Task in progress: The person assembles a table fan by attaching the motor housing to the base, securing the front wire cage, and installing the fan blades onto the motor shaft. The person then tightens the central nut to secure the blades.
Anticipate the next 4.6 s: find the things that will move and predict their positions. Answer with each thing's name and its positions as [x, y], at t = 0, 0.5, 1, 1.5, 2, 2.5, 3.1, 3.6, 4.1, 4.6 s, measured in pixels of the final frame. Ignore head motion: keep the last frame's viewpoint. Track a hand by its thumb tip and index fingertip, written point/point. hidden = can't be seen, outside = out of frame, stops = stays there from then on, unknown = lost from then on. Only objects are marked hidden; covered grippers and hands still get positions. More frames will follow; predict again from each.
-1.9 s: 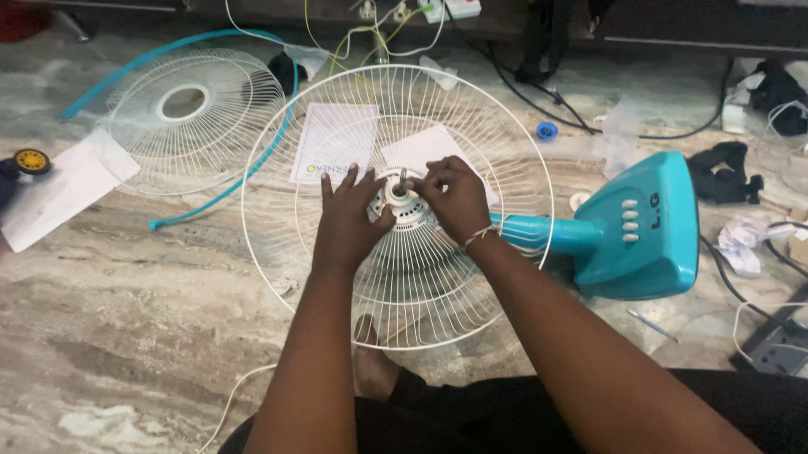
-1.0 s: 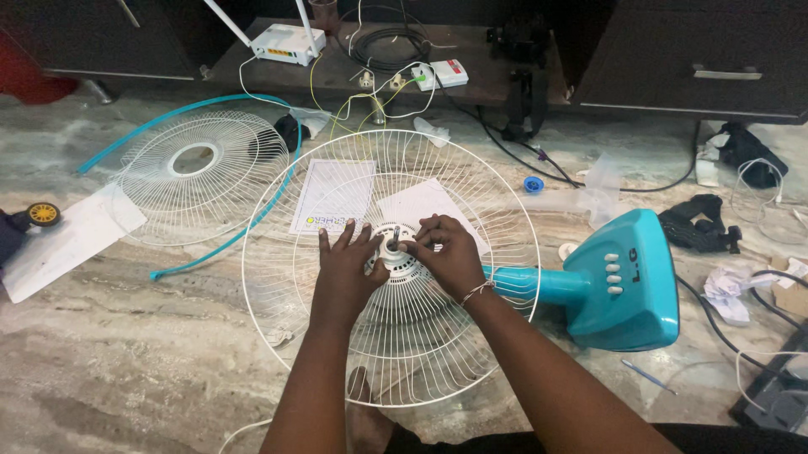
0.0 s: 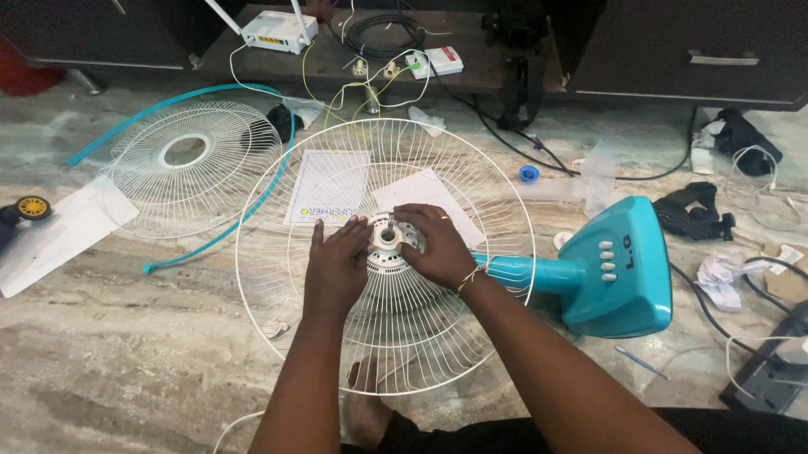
teal table fan body: [587, 272] [587, 272] [587, 272] [587, 272] [587, 272] [587, 272] [587, 272] [595, 267] [579, 232] [576, 240]
white wire fan cage: [386, 247] [387, 246] [386, 247] [387, 249] [388, 246] [388, 246] [386, 245] [379, 241] [378, 232] [368, 239]
left hand: [367, 248]/[374, 229] [365, 242]/[370, 230] [363, 236]/[363, 231] [364, 237]/[365, 232] [394, 263]/[370, 227] [388, 253]/[363, 220] [380, 248]/[367, 223] [375, 245]/[360, 222] [370, 239]/[357, 223] [359, 249]/[348, 235]
right hand: [403, 250]/[396, 218] [386, 248]/[391, 213] [392, 253]/[392, 219] [398, 260]/[400, 226] [396, 252]/[406, 225] [415, 243]/[409, 227] [426, 242]/[408, 235] [611, 230]/[611, 194] [609, 230]/[637, 223] [610, 199]/[637, 201]

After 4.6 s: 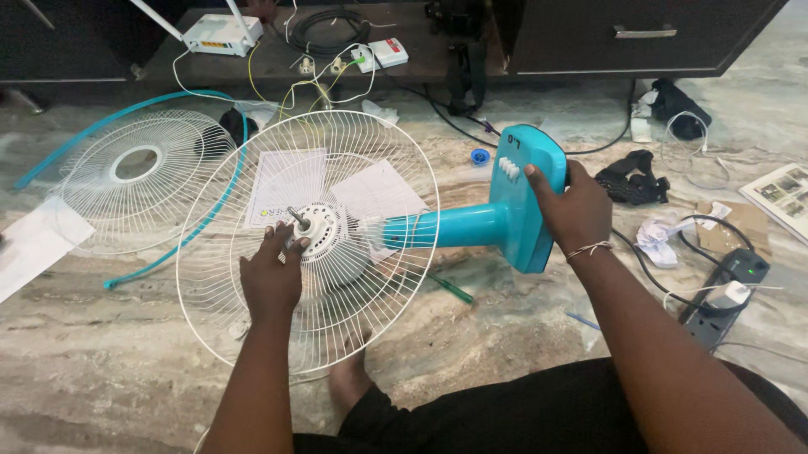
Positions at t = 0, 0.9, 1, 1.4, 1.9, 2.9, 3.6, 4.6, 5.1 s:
teal table fan body: [508, 214] [508, 212] [509, 215] [510, 214] [512, 214] [561, 229] [572, 215] [521, 303] [512, 312]
white wire fan cage: [313, 232] [318, 240] [319, 240] [320, 238] [324, 231] [371, 213] [375, 201] [350, 206] [336, 199]
left hand: [304, 243]/[293, 230] [314, 254]/[298, 239] [315, 253]/[299, 239] [315, 247]/[301, 235] [247, 254]/[217, 237] [261, 248]/[259, 234] [381, 212]/[373, 178] [363, 220]/[358, 190] [345, 219]/[341, 188]
right hand: [528, 172]/[557, 172] [537, 211]/[570, 169] [537, 215]/[565, 169] [534, 202]/[565, 168] [532, 198]/[569, 165] [591, 230]/[630, 182] [498, 185]/[500, 171] [549, 236]/[540, 241] [498, 254]/[490, 249]

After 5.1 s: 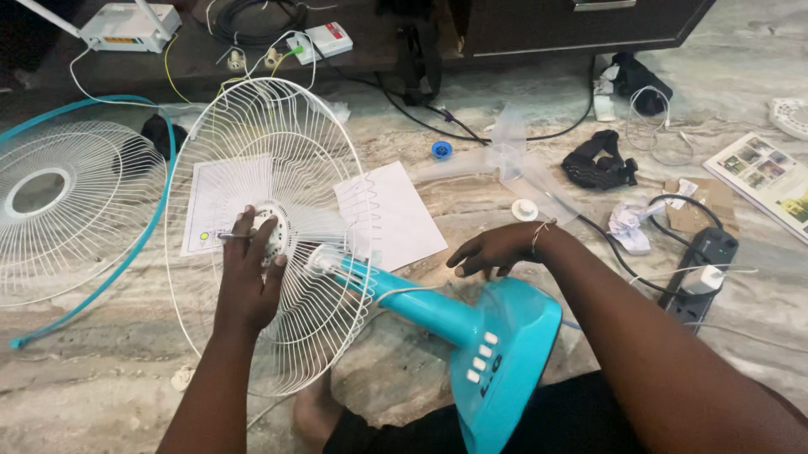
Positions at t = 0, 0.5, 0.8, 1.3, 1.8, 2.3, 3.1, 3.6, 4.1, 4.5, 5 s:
teal table fan body: [480, 338] [475, 334] [477, 328] [511, 292] [485, 298] [490, 291] [499, 293] [467, 289] [471, 293] [481, 285] [480, 271]
white wire fan cage: [270, 235] [272, 245] [286, 229] [307, 198] [308, 201] [311, 200] [335, 225] [323, 219] [311, 249] [318, 240] [322, 241]
white power cord: [410, 289] [420, 294] [435, 292] [386, 334] [432, 300] [483, 275] [567, 237] [522, 263] [511, 286] [519, 283] [541, 250]
left hand: [284, 257]/[275, 221] [311, 268]/[276, 230] [335, 277]/[295, 221] [368, 236]/[337, 194] [368, 238]/[334, 194] [372, 238]/[335, 194] [557, 361]/[486, 283] [513, 339]/[449, 277] [532, 356]/[475, 329] [542, 382]/[510, 335] [522, 377]/[512, 339]
right hand: [461, 276]/[452, 266] [466, 291]/[459, 292] [475, 286]/[469, 265] [438, 305]/[416, 271] [483, 257]/[482, 258] [566, 216]/[562, 216] [581, 233]/[574, 225] [556, 258]/[540, 252] [555, 291]/[546, 281] [552, 265]/[543, 249] [535, 264]/[532, 238]

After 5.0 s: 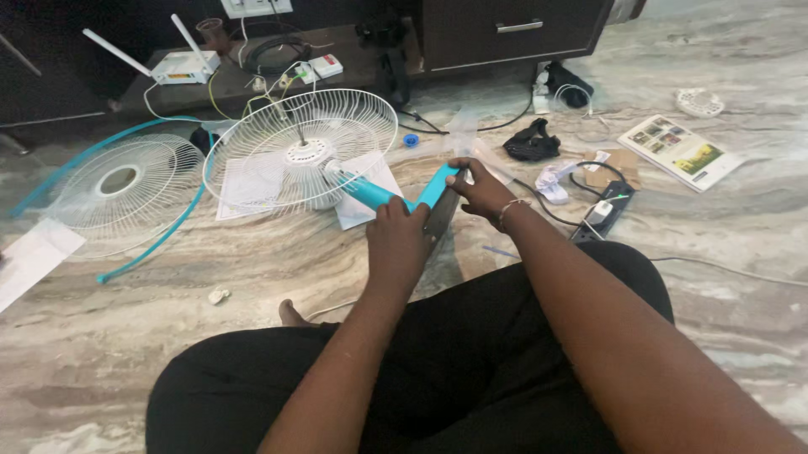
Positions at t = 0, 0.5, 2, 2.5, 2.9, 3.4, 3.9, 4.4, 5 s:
teal table fan body: [423, 199] [426, 207] [451, 174] [450, 145] [454, 149] [445, 147] [445, 147] [445, 147] [438, 141]
white wire fan cage: [303, 151] [300, 141] [301, 155] [309, 171] [313, 177] [309, 179] [311, 183] [310, 185] [326, 179]
white power cord: [462, 179] [482, 195] [416, 281] stops
left hand: [431, 239]/[421, 209] [437, 239]/[414, 214] [361, 220]/[348, 225] [408, 218]/[401, 215] [392, 220]/[386, 208] [321, 200]/[291, 179] [321, 207]/[289, 178] [317, 212]/[289, 177] [242, 226]/[245, 230]
right hand: [451, 181]/[453, 168] [484, 177]/[482, 149] [458, 169]/[483, 137] [447, 169]/[480, 135] [403, 189]/[424, 147] [368, 186]/[362, 166] [308, 191]/[312, 173] [309, 197]/[314, 171] [323, 186]/[331, 166]

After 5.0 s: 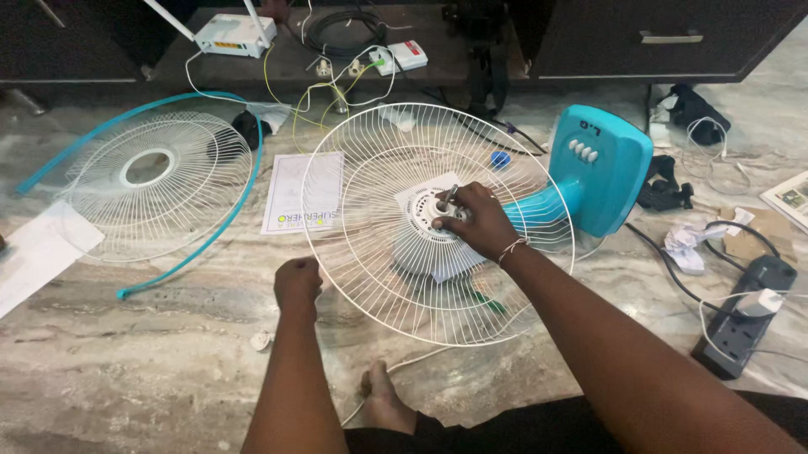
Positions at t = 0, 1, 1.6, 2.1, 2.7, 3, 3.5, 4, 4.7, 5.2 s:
teal table fan body: [578, 183] [578, 181] [579, 181] [581, 182] [582, 190] [596, 202] [604, 195] [604, 195] [635, 195] [612, 175]
left hand: [316, 258]/[318, 262] [387, 236]/[389, 237] [388, 234]/[390, 234] [389, 233]/[392, 232] [288, 207]/[289, 200] [353, 165]/[349, 146] [457, 224]/[460, 181] [457, 228]/[461, 193] [434, 210]/[434, 190] [421, 206]/[421, 191]
right hand: [435, 228]/[443, 202] [434, 230]/[443, 200] [433, 234]/[443, 201] [434, 234]/[443, 203] [435, 238]/[442, 206] [435, 232]/[447, 202] [452, 235]/[453, 202] [453, 243]/[452, 208] [523, 224]/[513, 211] [705, 158]/[713, 145]

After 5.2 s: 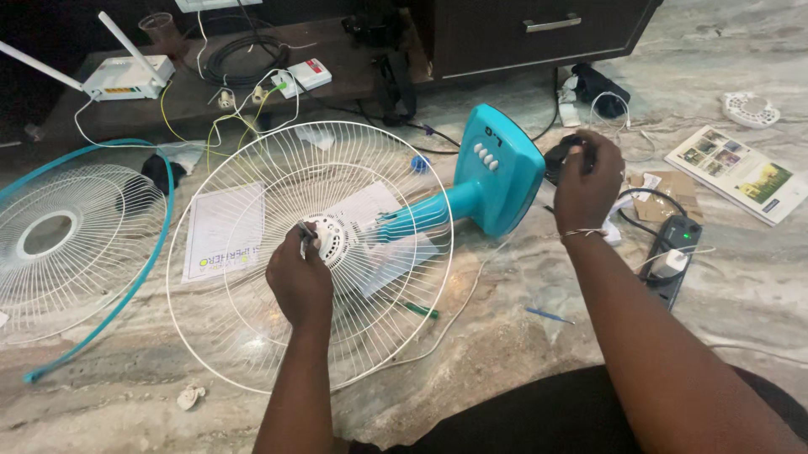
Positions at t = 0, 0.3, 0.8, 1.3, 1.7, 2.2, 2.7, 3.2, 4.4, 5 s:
translucent fan blade: hidden hidden hidden hidden hidden [540, 95] [464, 81] [344, 161] [293, 208] [292, 212]
left hand: [314, 245]/[310, 230] [309, 245]/[303, 230] [307, 242]/[303, 229] [309, 244]/[305, 230] [312, 242]/[307, 229] [321, 249]/[307, 224] [360, 285]/[336, 245] [364, 308]/[341, 254] [293, 225]/[278, 204] [298, 229]/[288, 216]
right hand: [577, 152]/[581, 138] [529, 201]/[533, 185] [525, 221]/[539, 196] [525, 204]/[544, 197] [527, 183]/[523, 178] [595, 139]/[590, 136] [576, 157]/[565, 152] [484, 191]/[470, 190] [424, 201]/[416, 185] [424, 194]/[415, 177]

